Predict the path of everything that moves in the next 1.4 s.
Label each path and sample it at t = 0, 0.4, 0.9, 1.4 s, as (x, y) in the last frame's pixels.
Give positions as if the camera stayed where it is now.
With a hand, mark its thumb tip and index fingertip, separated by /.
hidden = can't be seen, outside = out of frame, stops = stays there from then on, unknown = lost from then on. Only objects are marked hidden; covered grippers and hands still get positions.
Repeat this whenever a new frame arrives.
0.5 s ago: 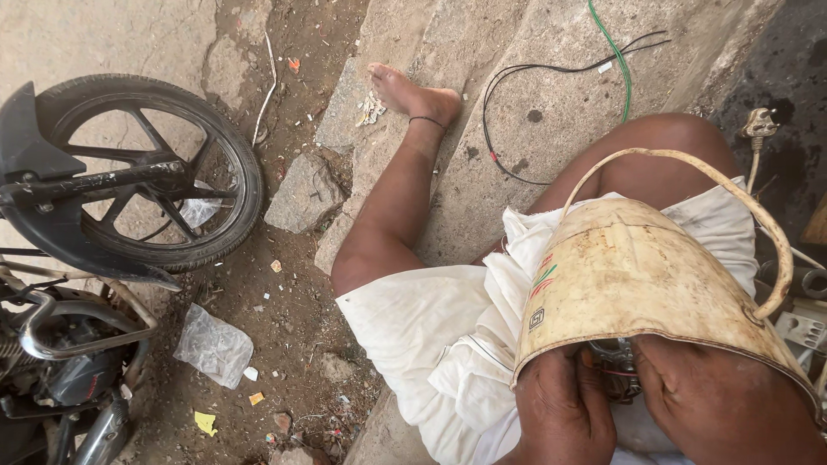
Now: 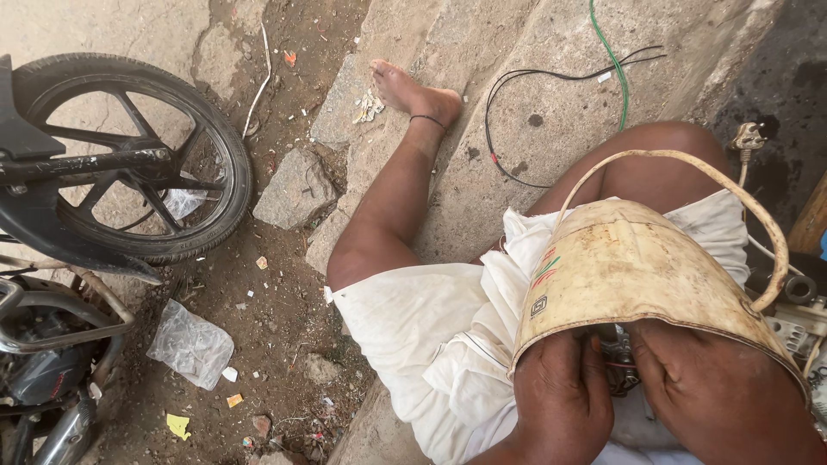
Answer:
stained cream mixer grinder housing with cord: (636, 274) (675, 298) (738, 299) (748, 263)
left hand: (589, 342)/(593, 326) (637, 362)/(642, 351) (689, 360)/(693, 334) (699, 315)/(709, 292)
right hand: (641, 351)/(635, 319) (673, 367)/(671, 338) (729, 373)/(718, 327) (753, 355)/(771, 327)

